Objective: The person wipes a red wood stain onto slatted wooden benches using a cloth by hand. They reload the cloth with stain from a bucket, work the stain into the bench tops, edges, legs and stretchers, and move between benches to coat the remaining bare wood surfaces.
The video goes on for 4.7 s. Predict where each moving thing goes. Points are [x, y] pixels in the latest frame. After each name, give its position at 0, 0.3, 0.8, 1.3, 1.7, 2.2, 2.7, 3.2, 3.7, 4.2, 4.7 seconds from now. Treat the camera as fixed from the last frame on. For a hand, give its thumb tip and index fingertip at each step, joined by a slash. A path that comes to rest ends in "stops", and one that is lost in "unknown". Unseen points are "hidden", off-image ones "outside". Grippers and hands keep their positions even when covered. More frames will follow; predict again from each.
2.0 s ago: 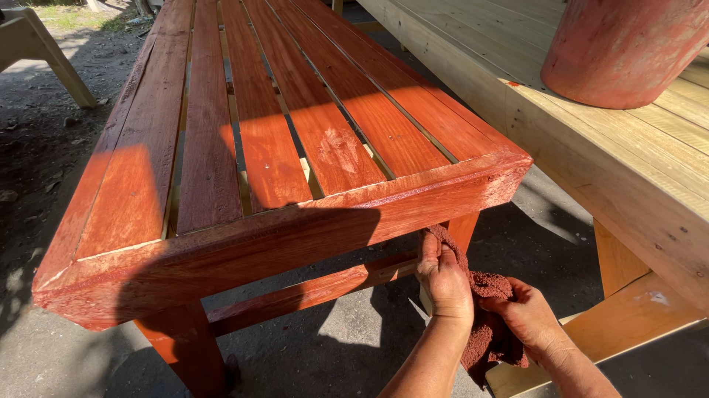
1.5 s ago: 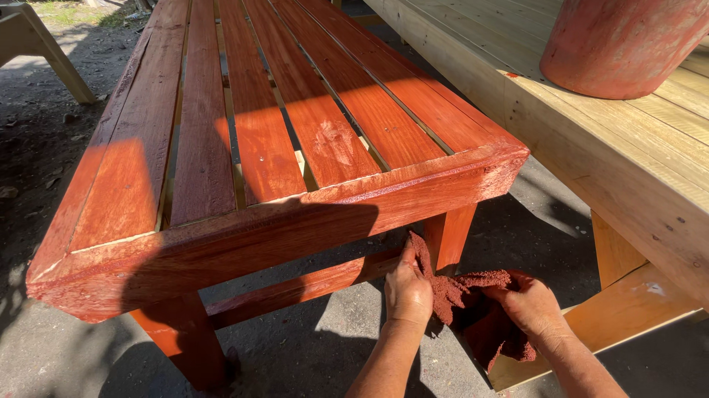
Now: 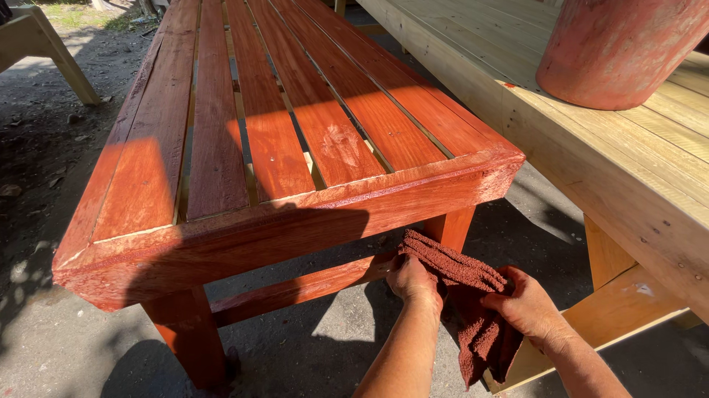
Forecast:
red-stained cloth: [471, 290] [470, 279] [454, 269] [459, 285] [461, 305] [463, 307] [473, 311] [446, 338] [442, 344] [449, 333] [476, 320]
left hand: [408, 246]/[403, 242] [415, 222]/[413, 210] [440, 236]/[409, 213] [440, 265]/[418, 235] [415, 273]/[407, 252] [433, 274]/[415, 250] [436, 279]/[414, 256] [420, 289]/[418, 283] [418, 298]/[418, 296] [422, 283]/[423, 274] [439, 255]/[433, 242]
right hand: [482, 299]/[486, 276] [478, 294]/[481, 282] [456, 281]/[456, 272] [467, 306]/[464, 294] [473, 330]/[471, 305] [469, 327]/[470, 307] [483, 329]/[482, 312] [447, 356]/[451, 338] [440, 359]/[440, 350] [451, 361]/[450, 346] [481, 350]/[467, 316]

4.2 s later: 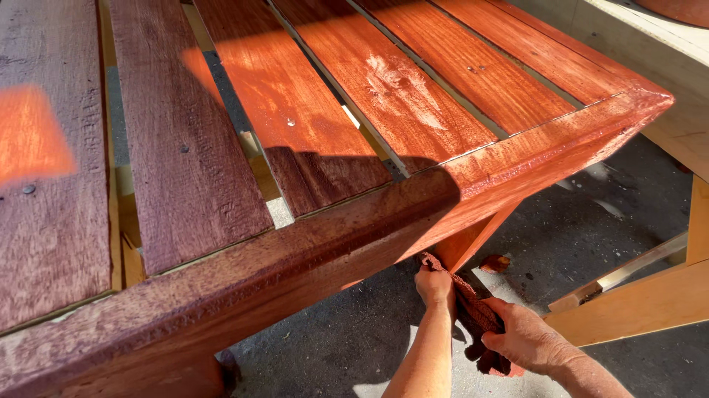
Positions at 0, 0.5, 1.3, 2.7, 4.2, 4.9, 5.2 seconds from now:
red-stained cloth: [474, 310] [521, 302] [409, 310] [483, 277] [434, 260] [430, 280] [398, 288]
left hand: [439, 256]/[438, 245] [468, 227]/[455, 211] [327, 305]/[328, 293] [430, 208]/[431, 205] [474, 107]/[470, 98] [435, 167]/[440, 160] [393, 187]/[399, 178]
right hand: [481, 340]/[475, 323] [542, 343]/[515, 300] [441, 342]/[415, 317] [484, 289]/[479, 279] [415, 270]/[417, 249] [419, 287]/[417, 263] [400, 303]/[396, 268]

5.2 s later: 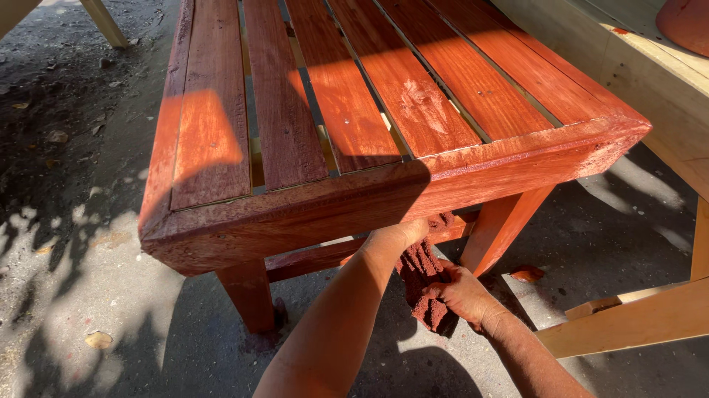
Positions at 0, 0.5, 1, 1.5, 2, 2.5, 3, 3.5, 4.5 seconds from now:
red-stained cloth: [423, 279] [355, 302] [460, 317] [446, 306] [405, 313] [465, 311] [365, 297] [498, 284] [494, 299]
left hand: [430, 189]/[437, 183] [312, 248]/[313, 235] [443, 235]/[436, 210] [433, 228]/[436, 213] [368, 274]/[356, 234] [418, 268]/[415, 251] [311, 270]/[304, 273] [458, 221]/[454, 217] [472, 221]/[462, 215]
right hand: [423, 291]/[426, 263] [363, 314]/[349, 294] [450, 319]/[440, 299] [445, 311]/[437, 284] [410, 328]/[402, 302] [492, 337]/[467, 320] [371, 312]/[367, 287] [496, 300]/[490, 288] [488, 318]/[478, 296]

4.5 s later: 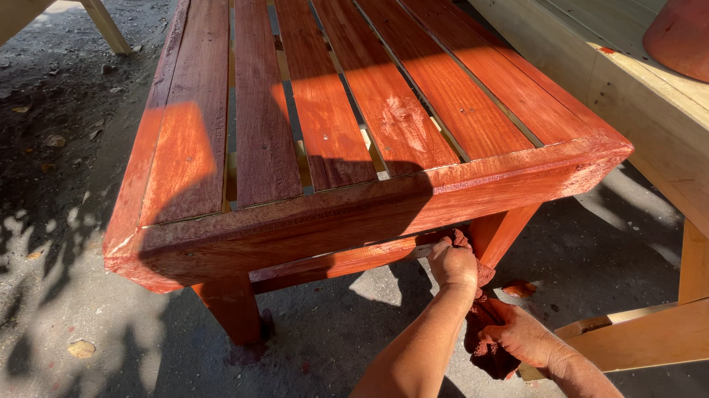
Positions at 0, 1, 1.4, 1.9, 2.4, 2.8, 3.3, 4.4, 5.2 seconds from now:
red-stained cloth: [484, 315] [453, 337] [349, 340] [454, 295] [394, 281] [350, 314] [170, 308] [186, 100] [206, 155]
left hand: [462, 235]/[453, 228] [439, 255]/[438, 247] [297, 277]/[299, 260] [436, 258]/[447, 233] [350, 258]/[347, 243] [306, 290]/[336, 282] [189, 319]/[195, 282] [201, 101]/[198, 92] [221, 155]/[190, 169]
right hand: [477, 334]/[468, 311] [451, 337]/[441, 313] [351, 350]/[333, 335] [442, 331]/[435, 322] [413, 266]/[400, 252] [343, 298]/[330, 288] [157, 309]/[156, 285] [233, 374]/[222, 370] [251, 182]/[237, 191]

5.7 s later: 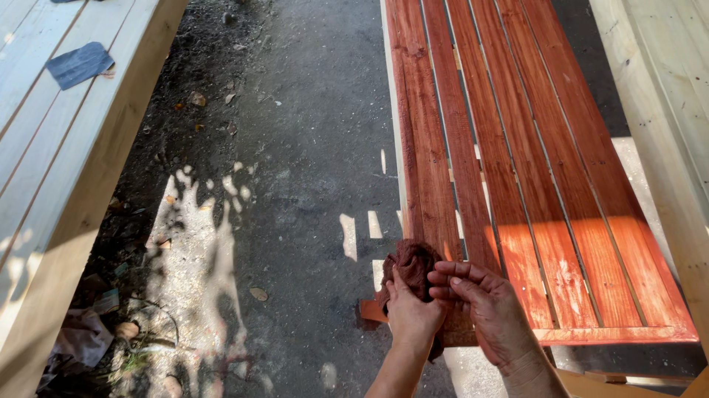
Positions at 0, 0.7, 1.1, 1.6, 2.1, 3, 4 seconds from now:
red-stained cloth: [412, 269] [392, 185] [395, 251] [383, 143] outside outside [689, 257]
red plastic stain bucket: hidden hidden hidden outside outside [665, 275] [681, 288]
left hand: [446, 292]/[388, 265] [389, 184]/[391, 184] [400, 245]/[397, 241] [402, 145]/[385, 138] outside outside outside
right hand: [455, 279]/[441, 269] [472, 223]/[458, 214] [447, 229]/[434, 222] [517, 210]/[503, 198] outside outside outside

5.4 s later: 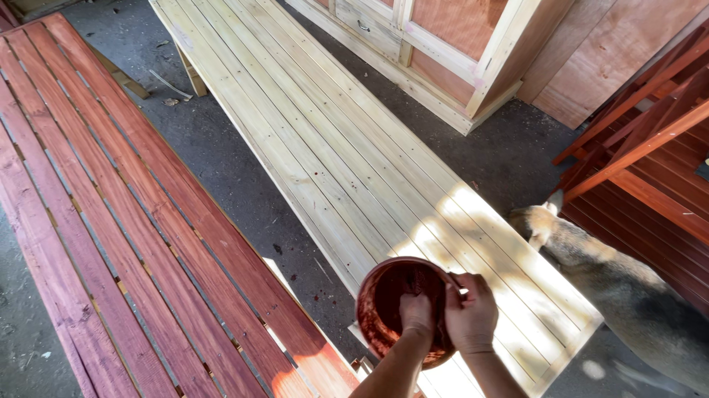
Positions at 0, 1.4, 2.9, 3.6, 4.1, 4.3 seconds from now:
red-stained cloth: [414, 290] [450, 277] [444, 276] [443, 269] [444, 277] [443, 279]
red plastic stain bucket: [408, 312] [428, 285] stops
left hand: [429, 298]/[426, 296] [423, 254]/[420, 254] [424, 252]/[431, 257] [418, 242]/[423, 251] [431, 253]/[436, 263] [429, 253]/[442, 259]
right hand: [450, 287]/[454, 282] [457, 249]/[456, 251] [441, 258]/[457, 246] [434, 251]/[444, 245] [432, 265]/[440, 246] [431, 265]/[438, 250]

